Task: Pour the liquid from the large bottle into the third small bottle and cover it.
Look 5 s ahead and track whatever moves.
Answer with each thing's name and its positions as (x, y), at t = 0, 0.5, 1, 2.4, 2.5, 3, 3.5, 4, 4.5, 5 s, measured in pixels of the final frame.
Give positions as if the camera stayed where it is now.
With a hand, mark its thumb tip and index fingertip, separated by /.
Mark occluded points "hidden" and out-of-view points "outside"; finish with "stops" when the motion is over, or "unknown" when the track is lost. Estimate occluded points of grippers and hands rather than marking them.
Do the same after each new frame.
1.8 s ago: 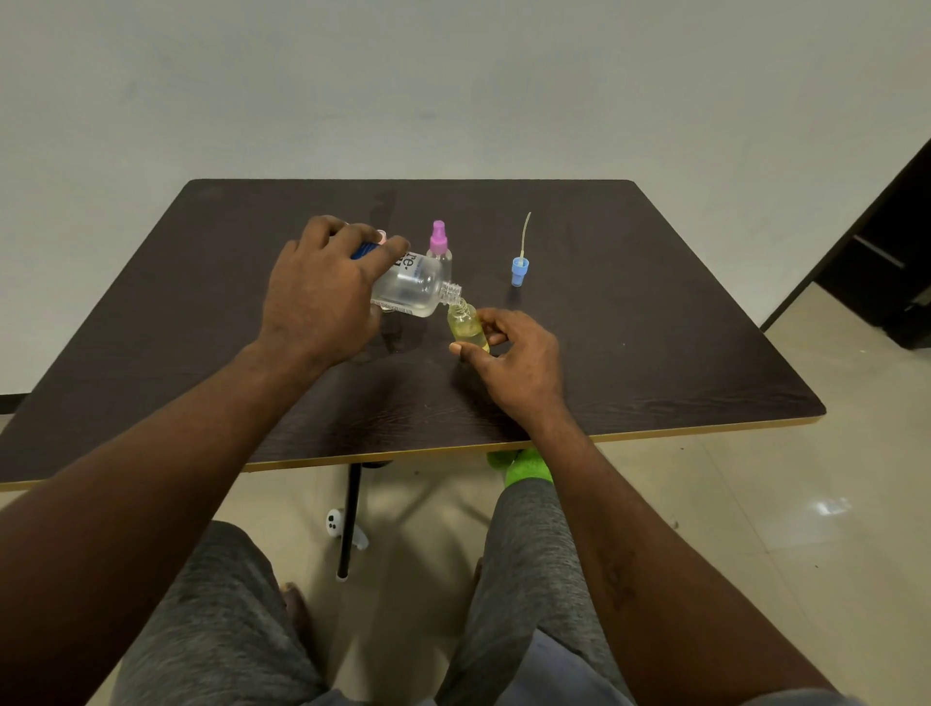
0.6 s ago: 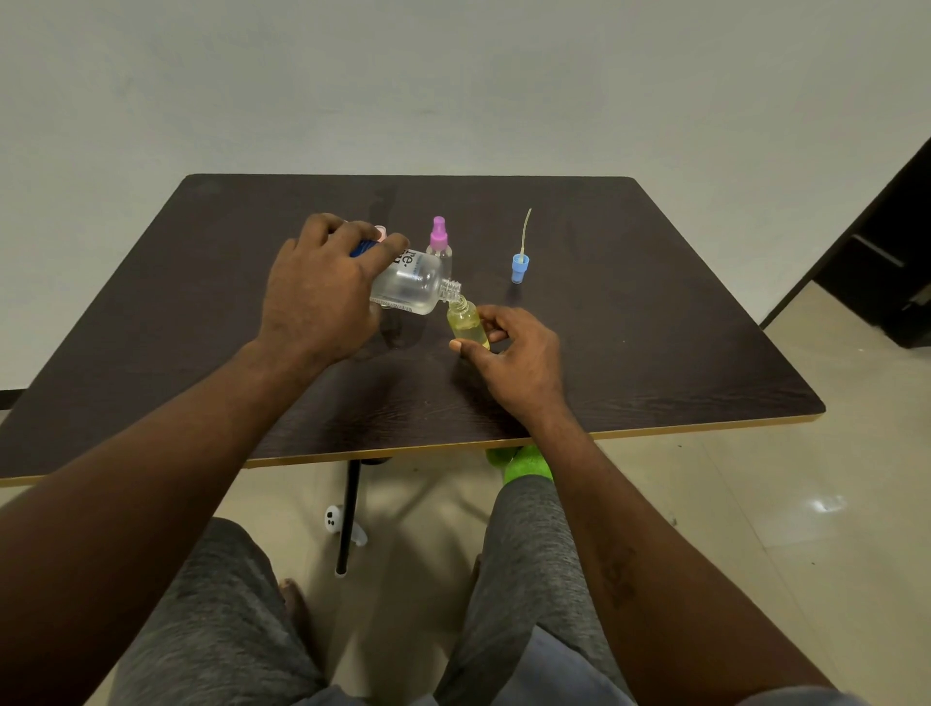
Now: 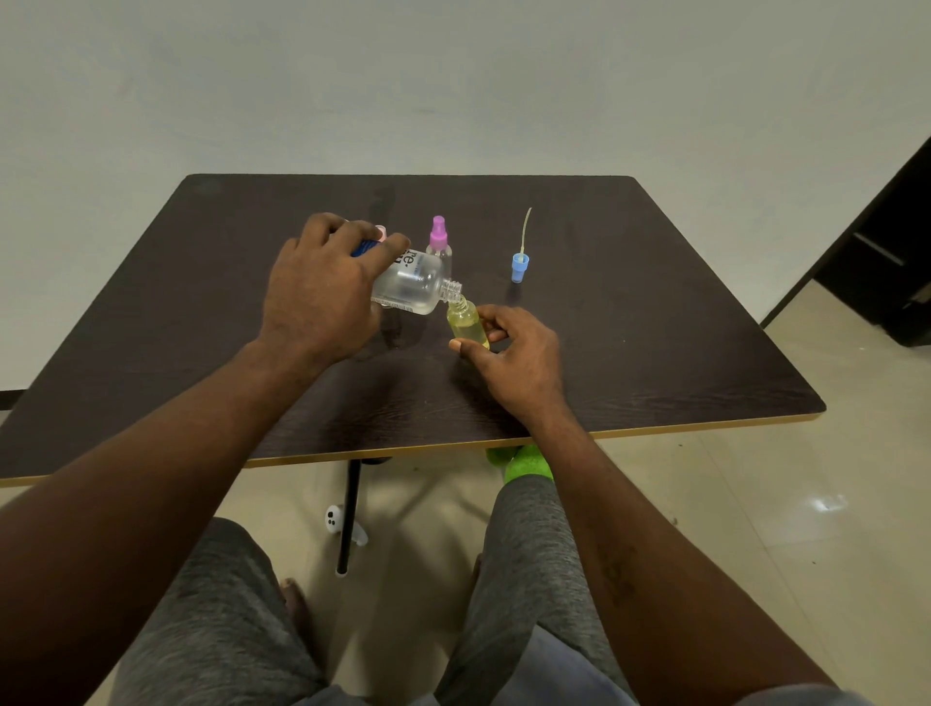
large clear bottle with blue label: (396, 278) (395, 278) (397, 279) (404, 294) (395, 295) (363, 319) stops
blue spray top with tube: (519, 265) (519, 265) (519, 265) (519, 265) (519, 265) (519, 265) (519, 265) (519, 265) (507, 271) (546, 303)
left hand: (365, 295)/(387, 232) (364, 295)/(386, 234) (366, 296)/(387, 233) (416, 334)/(385, 266) (416, 338)/(374, 275) (402, 367)/(356, 320) (438, 381)/(423, 369) (485, 338)/(451, 328) (482, 336)/(450, 318) (481, 334)/(449, 318)
right hand: (456, 341)/(474, 312) (455, 341)/(473, 313) (455, 341)/(473, 313) (457, 337)/(472, 314) (456, 338)/(471, 315) (456, 338)/(470, 314) (452, 339)/(470, 316) (520, 291)/(526, 285) (496, 284)/(503, 267) (540, 304)/(541, 291)

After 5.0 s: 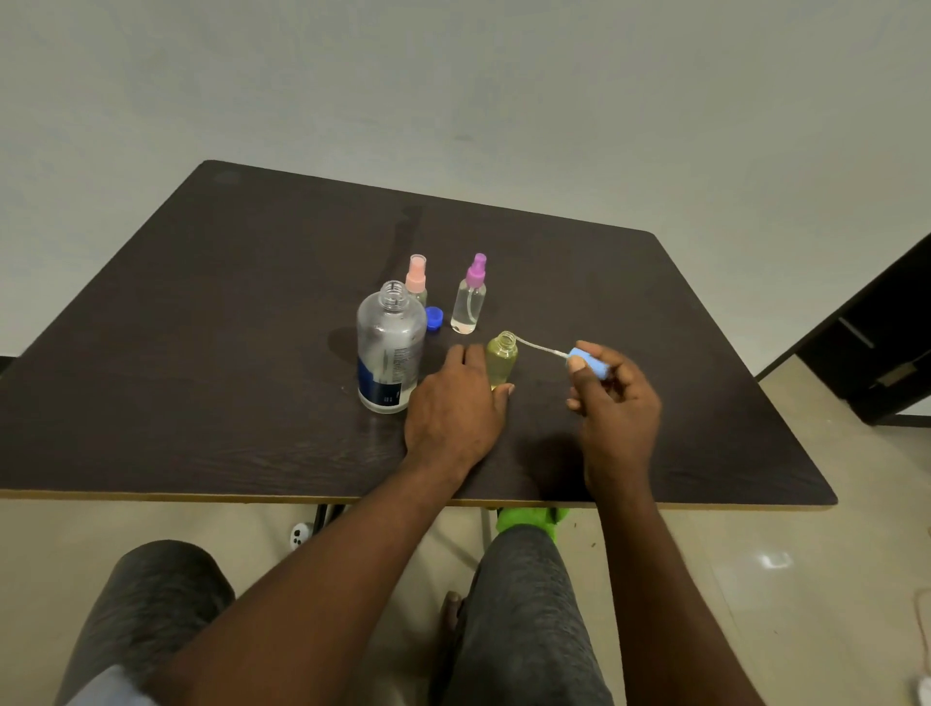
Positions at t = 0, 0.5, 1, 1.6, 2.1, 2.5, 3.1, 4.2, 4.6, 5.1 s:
blue spray top with tube: (586, 362) (600, 309) (510, 324) (509, 333) stops
left hand: (508, 381)/(476, 360) (508, 381)/(476, 357) (505, 382)/(478, 343) (507, 382)/(478, 356) (508, 384)/(476, 358) (506, 382)/(476, 360) (506, 382)/(476, 353) (501, 384)/(476, 355) (487, 378)/(476, 349) (480, 381)/(472, 354)
right hand: (579, 362)/(581, 349) (578, 298)/(583, 313) (497, 333)/(509, 322) (512, 345)/(511, 323) (534, 345)/(529, 342) (515, 346)/(508, 330) (508, 344)/(517, 328) (504, 346)/(506, 335) (497, 335)/(500, 330) (492, 345)/(498, 325)

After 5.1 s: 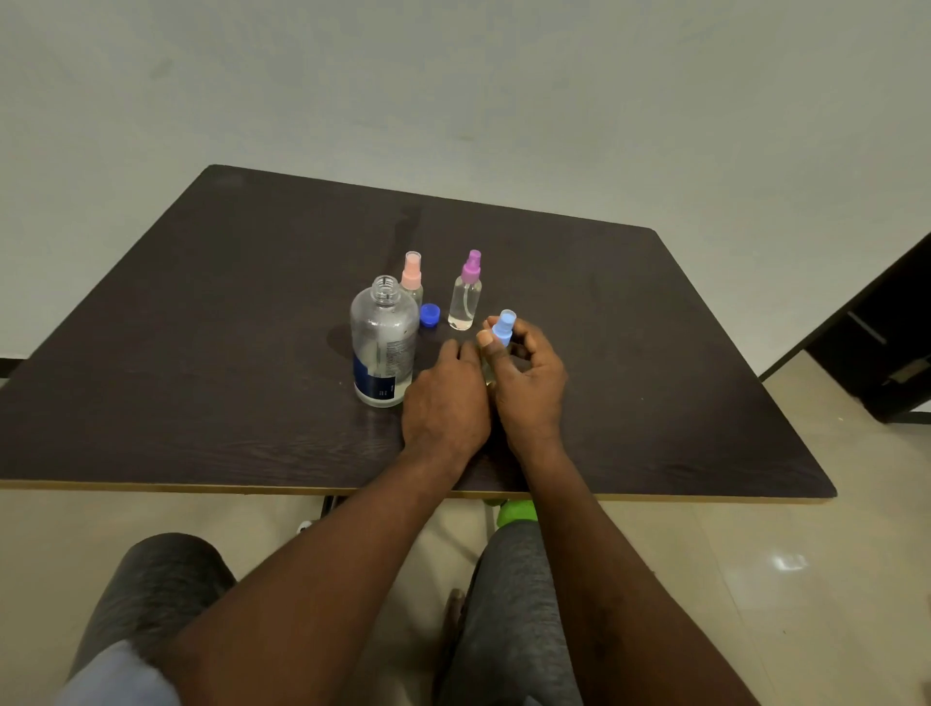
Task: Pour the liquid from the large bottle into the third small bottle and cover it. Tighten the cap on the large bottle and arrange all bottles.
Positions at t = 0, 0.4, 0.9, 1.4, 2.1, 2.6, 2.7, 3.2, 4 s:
small yellow bottle: (490, 364) (524, 332) (522, 313) stops
blue spray top with tube: (503, 326) (538, 297) (539, 283) stops
dark blue bottle cap: (429, 314) (429, 314) (429, 314) (430, 322) (451, 336) (414, 278) (394, 271) (381, 278) (378, 275)
left hand: (475, 375)/(468, 348) (486, 405)/(474, 386) (402, 412)/(372, 436) (419, 390)/(365, 342) (412, 387)/(361, 340) (410, 388)/(366, 340) (410, 389)/(365, 340) (411, 388)/(363, 339) (409, 388)/(363, 349)
right hand: (486, 339)/(493, 320) (515, 313)/(528, 293) (546, 321)/(560, 326) (440, 340)/(429, 302) (444, 336)/(462, 330) (390, 290)/(409, 266) (376, 286)/(381, 262) (385, 286)/(383, 265) (358, 286)/(400, 266)

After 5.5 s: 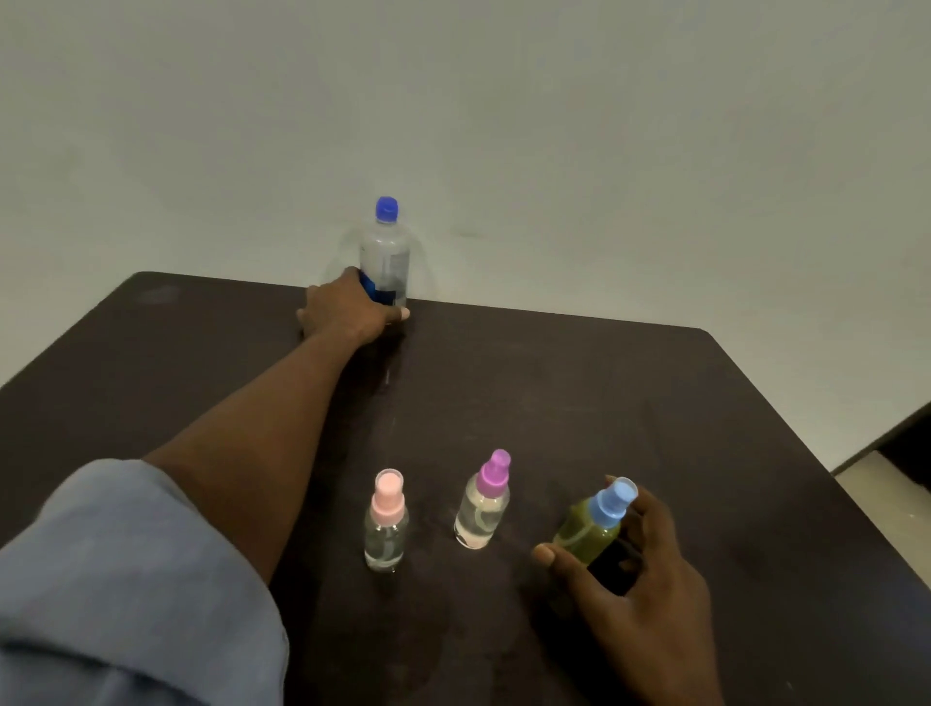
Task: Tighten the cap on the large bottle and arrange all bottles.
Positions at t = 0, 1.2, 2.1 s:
small yellow bottle: (585, 533) (554, 550) (526, 301)
blue spray top with tube: (612, 502) (563, 492) (532, 275)
small spray bottle with peach-pink top: (386, 524) (437, 500) (482, 285)
small spray bottle with purple top: (483, 501) (483, 501) (506, 287)
left hand: (411, 311)/(362, 287) (489, 545)/(469, 467) (511, 309)/(497, 288)
right hand: (542, 572)/(616, 480) (508, 549)/(531, 483) (497, 310)/(509, 282)

